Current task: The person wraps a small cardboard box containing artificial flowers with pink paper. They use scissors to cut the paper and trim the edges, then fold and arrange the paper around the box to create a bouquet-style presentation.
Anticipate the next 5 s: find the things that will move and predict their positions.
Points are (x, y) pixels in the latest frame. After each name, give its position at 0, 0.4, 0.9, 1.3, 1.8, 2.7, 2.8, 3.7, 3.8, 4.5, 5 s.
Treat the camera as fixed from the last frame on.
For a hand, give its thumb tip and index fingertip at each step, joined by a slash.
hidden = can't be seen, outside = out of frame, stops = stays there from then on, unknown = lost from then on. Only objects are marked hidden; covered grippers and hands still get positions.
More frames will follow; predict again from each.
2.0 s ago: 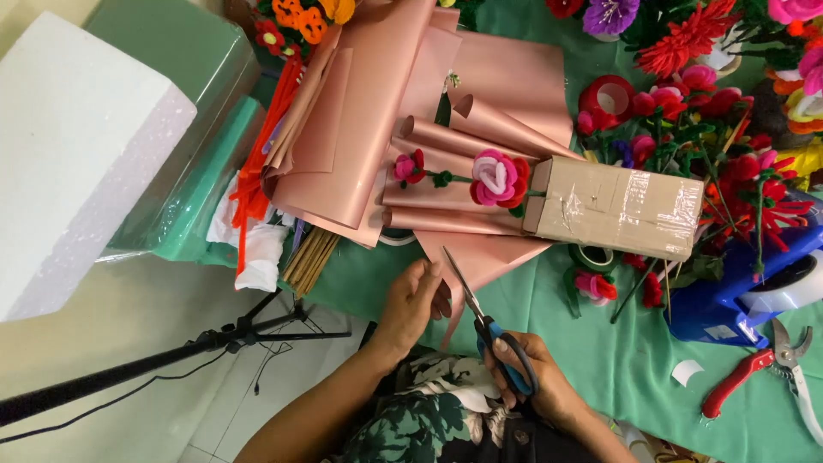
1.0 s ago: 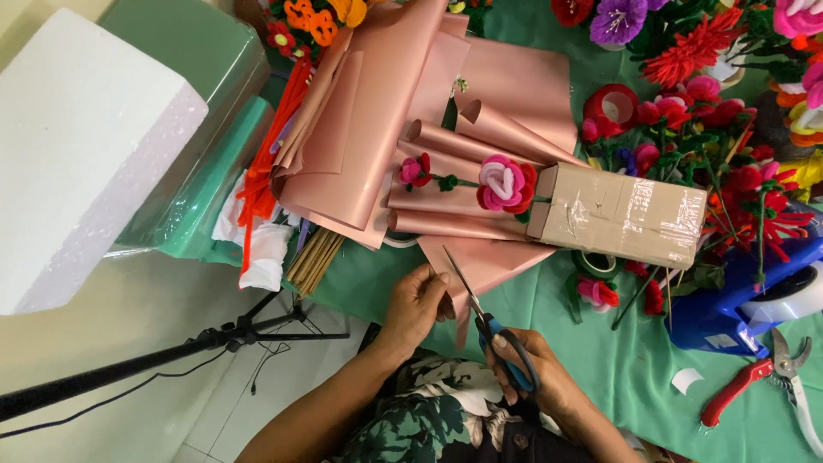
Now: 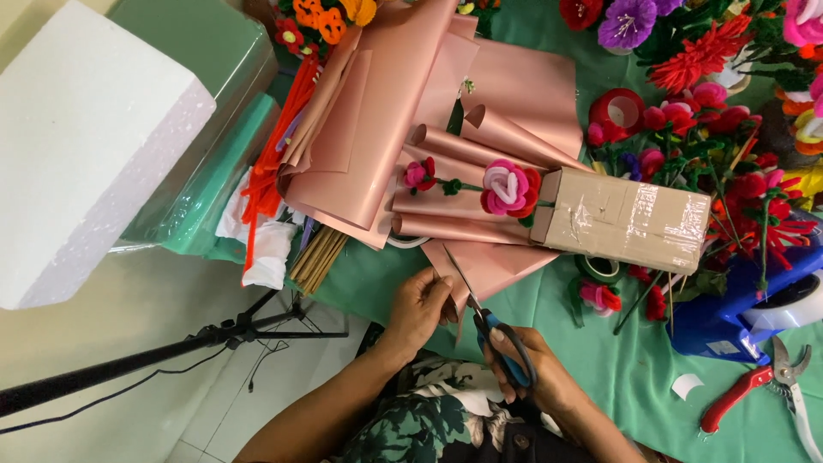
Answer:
blue-handled scissors: (485, 319) (487, 321) (484, 317) (484, 319) (481, 311) (543, 371) (578, 388) (672, 321) (677, 317) (689, 336) (689, 336)
narrow pink paper strip: (451, 284) (453, 286) (452, 285) (451, 286) (450, 286) (395, 305) (399, 300) (627, 340) (622, 322) (719, 326) (806, 367)
left hand: (451, 281)/(450, 300) (452, 283)/(446, 304) (451, 284)/(446, 306) (450, 286)/(445, 305) (451, 289)/(444, 308) (396, 299)/(390, 326) (402, 292)/(406, 318) (656, 330)/(648, 320) (649, 325)/(643, 312) (645, 324)/(641, 304) (590, 265)/(574, 252)
right hand: (490, 330)/(486, 360) (490, 331)/(485, 361) (488, 329)/(485, 360) (489, 332)/(488, 360) (484, 320)/(485, 352) (550, 396)/(546, 404) (587, 416)/(578, 422) (655, 347)/(667, 351) (665, 346)/(676, 345) (739, 368)/(722, 363) outside

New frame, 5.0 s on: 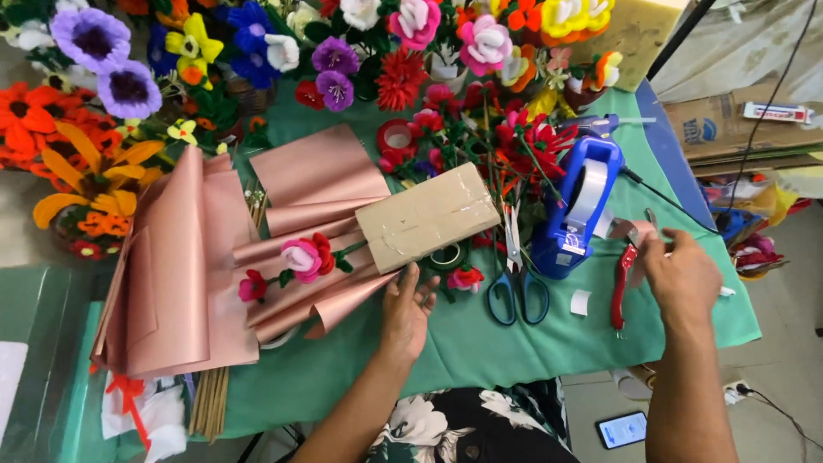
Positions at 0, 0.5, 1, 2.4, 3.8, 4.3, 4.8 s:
cardboard box bouquet with pink wrap and flowers: (366, 242) (368, 234) (264, 151) (346, 149) (352, 115) (368, 108) (363, 109)
narrow pink paper strip: (635, 234) (610, 299) stops
square pink paper sheet: (316, 174) (316, 174) (316, 174) (557, 175) (517, 217) stops
left hand: (413, 268)/(408, 263) (419, 252)/(413, 248) (337, 215)/(295, 179) (350, 210)/(326, 181) (316, 122)/(306, 104) (340, 133)/(324, 108) (327, 124)/(305, 96)
right hand: (654, 233)/(664, 236) (646, 241)/(639, 226) (552, 256)/(538, 240) (634, 180)/(629, 166) (391, 136)/(390, 111) (409, 131)/(402, 136) (409, 136)/(402, 140)

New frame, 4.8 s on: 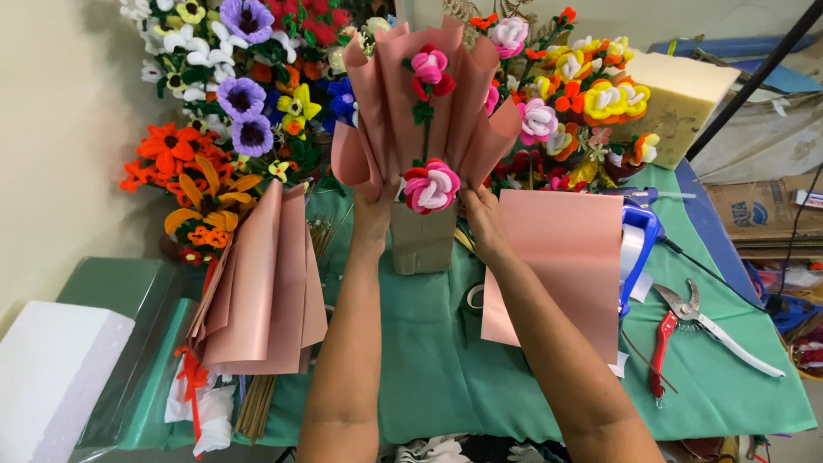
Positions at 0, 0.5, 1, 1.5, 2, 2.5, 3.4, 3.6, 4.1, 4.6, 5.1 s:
cardboard box bouquet with pink wrap and flowers: (424, 165) (418, 160) (416, 188) (424, 216) (426, 219) (418, 222) (357, 224) (372, 233) (377, 236) (371, 236) (384, 240)
square pink paper sheet: (557, 270) (557, 270) (557, 270) (557, 270) (557, 270) (557, 270) (557, 270) (557, 270) (551, 274) (549, 259) (555, 200)
left hand: (397, 173)/(381, 151) (409, 186)/(384, 159) (415, 228)/(405, 208) (431, 266)/(405, 230) (432, 278)/(411, 238) (424, 274)/(417, 249) (398, 275)/(382, 265) (393, 269)/(373, 262) (393, 276)/(383, 259) (398, 280)/(384, 266) (400, 284)/(379, 261)
right hand: (461, 190)/(454, 193) (453, 176)/(450, 162) (458, 194)/(450, 170) (466, 222)/(460, 223) (485, 186)/(493, 170) (529, 188)/(534, 117) (640, 337)/(635, 305) (616, 287)/(632, 252) (593, 214)/(601, 202) (608, 181)/(615, 177) (651, 191)/(664, 192)

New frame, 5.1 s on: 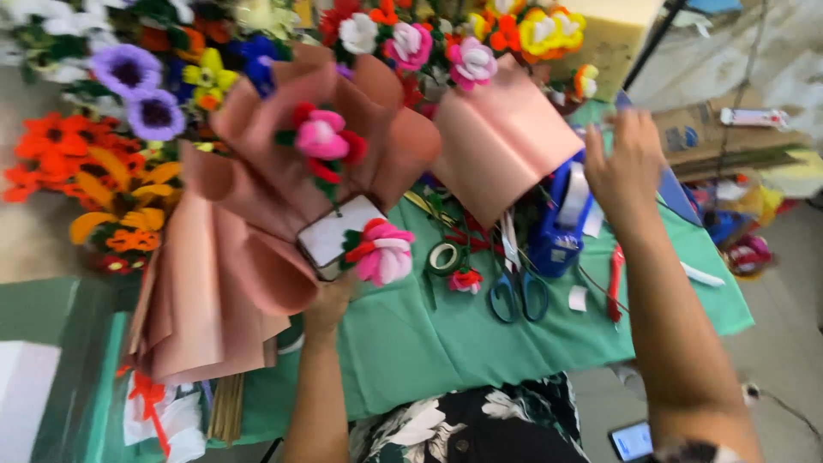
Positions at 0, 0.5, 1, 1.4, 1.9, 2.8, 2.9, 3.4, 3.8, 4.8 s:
cardboard box bouquet with pink wrap and flowers: (332, 216) (351, 212) (358, 222) (373, 223) (366, 214) (430, 200) (434, 201) (420, 221) (415, 245) (402, 258)
blue-handled scissors: (513, 270) (512, 266) (514, 267) (524, 285) (593, 305) (462, 239) hidden hidden hidden (639, 321)
left hand: (357, 260)/(330, 239) (370, 261)/(322, 218) (372, 281)/(315, 234) (329, 245)/(333, 230) (373, 266)/(312, 235) (394, 281)/(390, 236) (404, 274)/(387, 244) (416, 312)/(365, 237) (402, 338)/(382, 268) (362, 334)/(303, 263)
right hand: (594, 126)/(607, 126) (506, 290)/(524, 277) (511, 292)/(538, 292) (540, 308)/(553, 312) (586, 320)/(605, 321) (452, 231)/(447, 201) (455, 234)/(450, 204) (449, 250)/(438, 226) (438, 259)/(425, 242) (636, 352)/(634, 337)

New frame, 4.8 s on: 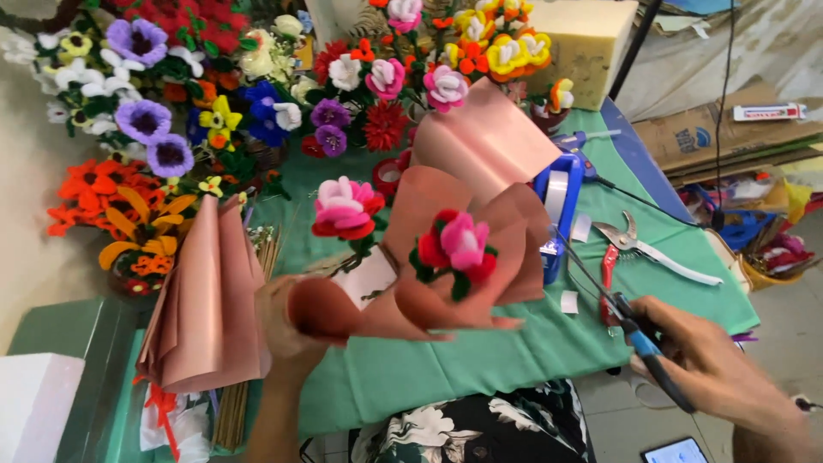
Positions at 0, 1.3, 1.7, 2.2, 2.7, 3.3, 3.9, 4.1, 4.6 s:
cardboard box bouquet with pink wrap and flowers: (392, 270) (335, 336) (340, 333) (340, 333) (343, 339) stops
blue-handled scissors: (624, 322) (570, 369) (561, 367) (557, 364) (558, 365) (559, 363) (564, 364) (565, 365) (576, 366)
left hand: (356, 343)/(300, 278) (243, 332)/(229, 328) (246, 358)/(232, 334) (234, 349)/(238, 337) (239, 352)/(237, 338) (239, 347)/(243, 338) (242, 338)/(245, 332) (241, 335)/(244, 330) (237, 327)/(244, 320)
right hand: (624, 354)/(623, 339) (575, 397)/(569, 375) (569, 399)/(575, 383) (566, 393)/(563, 378) (570, 394)/(576, 384) (573, 396)/(575, 378) (576, 396)/(577, 376) (579, 396)/(583, 379) (592, 393)/(601, 384)

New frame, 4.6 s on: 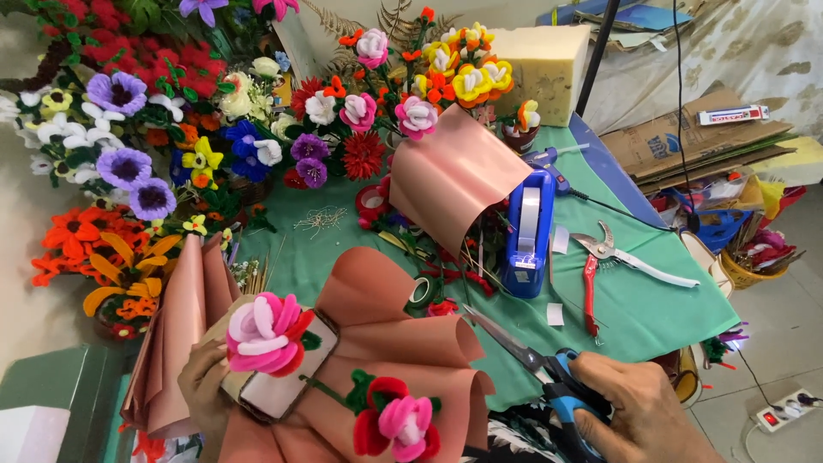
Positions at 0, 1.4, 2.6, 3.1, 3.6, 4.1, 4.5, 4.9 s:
cardboard box bouquet with pink wrap and flowers: (328, 370) (346, 295) (364, 316) (364, 313) (358, 303) (370, 290) (371, 294) (368, 300)
blue-handled scissors: (550, 376) (581, 359) (592, 357) (584, 356) (577, 341) (574, 328) (571, 326) (567, 330)
left hand: (222, 362)/(229, 354) (330, 353)/(304, 282) (324, 373)/(322, 319) (323, 369)/(319, 305) (318, 369)/(315, 311) (317, 370)/(324, 317) (316, 364)/(325, 305) (315, 364)/(324, 305)
right hand: (565, 401)/(577, 392) (594, 396)/(580, 392) (594, 387)/(620, 391) (594, 387)/(622, 385) (586, 367)/(612, 372) (587, 358)/(607, 366) (583, 357)/(593, 355) (585, 357)/(601, 347)

